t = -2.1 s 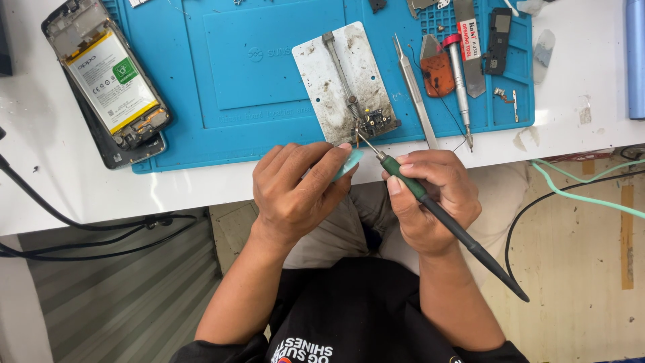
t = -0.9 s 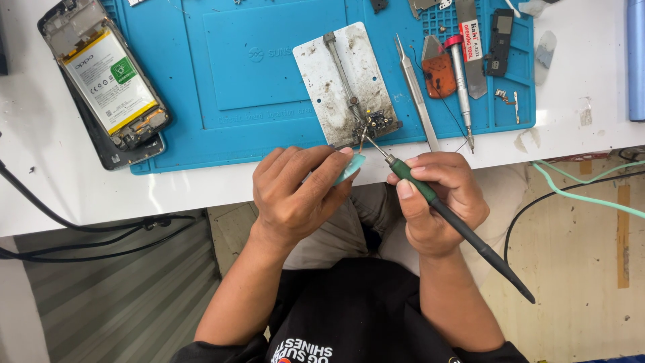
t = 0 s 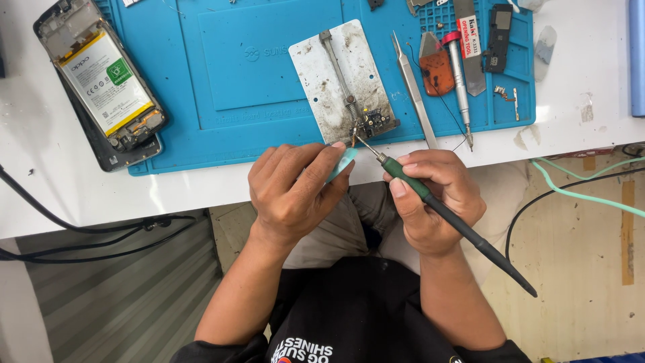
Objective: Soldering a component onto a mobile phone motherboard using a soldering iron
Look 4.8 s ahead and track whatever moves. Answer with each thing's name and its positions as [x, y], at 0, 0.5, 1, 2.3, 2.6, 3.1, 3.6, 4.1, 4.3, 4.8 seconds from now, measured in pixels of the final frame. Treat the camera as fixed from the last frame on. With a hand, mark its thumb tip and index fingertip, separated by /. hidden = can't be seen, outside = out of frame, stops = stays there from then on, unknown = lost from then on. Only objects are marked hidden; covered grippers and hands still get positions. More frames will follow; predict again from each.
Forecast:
green and black soldering iron: [447, 215] [447, 215] [445, 214] [445, 214] [445, 215] [444, 213] [444, 214] [446, 215] [448, 211] [467, 208]
teal desoldering wick spool: [343, 162] [345, 160] [347, 162] [346, 164] [346, 163] [346, 163] [347, 166] [348, 167] [347, 166] [306, 144]
left hand: [352, 158]/[343, 148] [352, 156]/[344, 146] [353, 157]/[345, 149] [355, 158]/[344, 152] [354, 158]/[344, 151] [354, 158]/[344, 152] [356, 162]/[345, 152] [354, 162]/[345, 152] [353, 162]/[346, 152] [306, 140]/[304, 130]
right hand: [399, 177]/[408, 172] [398, 176]/[408, 171] [396, 176]/[405, 171] [395, 177]/[404, 172] [395, 177]/[403, 171] [395, 176]/[404, 171] [396, 176]/[406, 172] [399, 179]/[408, 174] [406, 179]/[416, 176] [429, 178]/[443, 172]

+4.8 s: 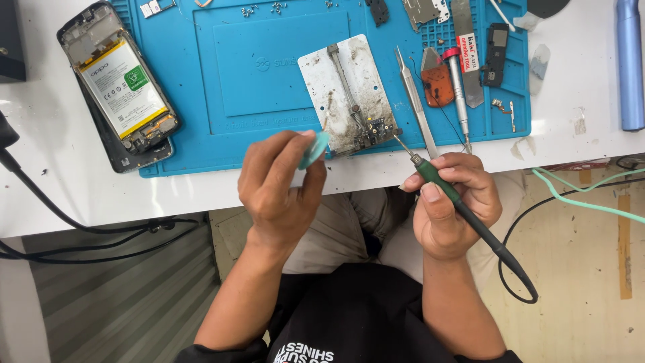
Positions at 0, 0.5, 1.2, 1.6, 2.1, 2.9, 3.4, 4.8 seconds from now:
green and black soldering iron: [467, 214] [484, 223] [440, 222] [422, 214] [423, 215] [428, 215] [443, 212] [428, 218]
teal desoldering wick spool: [314, 149] [279, 127] [279, 127] [277, 128] [278, 126] [277, 125] [265, 110] [339, 145]
left hand: [314, 146]/[313, 136] [283, 132]/[280, 111] [299, 131]/[287, 116] [296, 131]/[283, 118] [297, 131]/[285, 119] [285, 130]/[279, 111] [264, 115]/[257, 93] [332, 144]/[338, 135]
right hand: [430, 185]/[444, 179] [459, 201]/[473, 190] [408, 192]/[422, 188] [391, 185]/[405, 182] [390, 185]/[404, 180] [395, 183]/[410, 180] [410, 184]/[425, 178] [393, 186]/[406, 181]

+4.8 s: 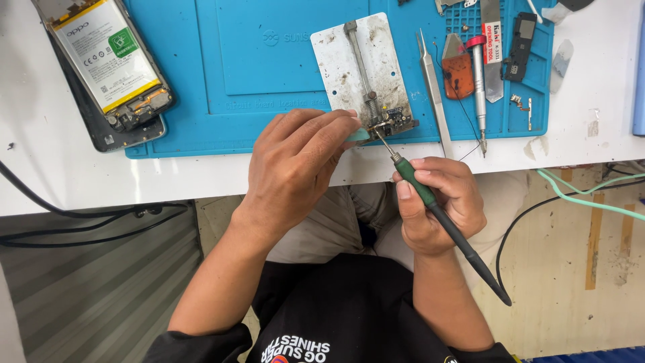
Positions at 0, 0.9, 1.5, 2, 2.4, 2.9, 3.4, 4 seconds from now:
green and black soldering iron: [441, 217] [441, 217] [426, 218] stops

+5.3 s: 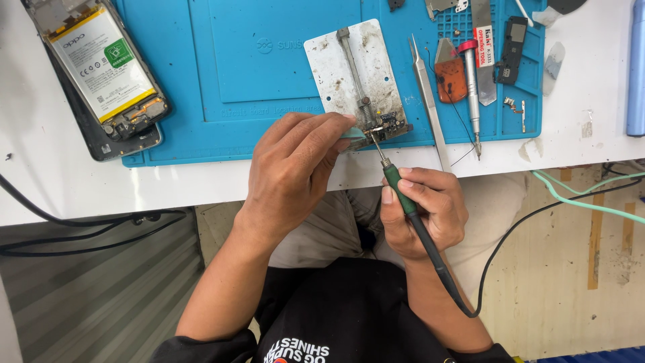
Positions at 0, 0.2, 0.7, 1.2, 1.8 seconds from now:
green and black soldering iron: [417, 223] [417, 223] [418, 221] [430, 218] [423, 219]
teal desoldering wick spool: [352, 133] [352, 134] [351, 134] [342, 129] [327, 124]
left hand: [341, 135]/[350, 122] [341, 135]/[350, 123] [339, 134]/[350, 121] [334, 132]/[339, 116] [324, 130]/[323, 114]

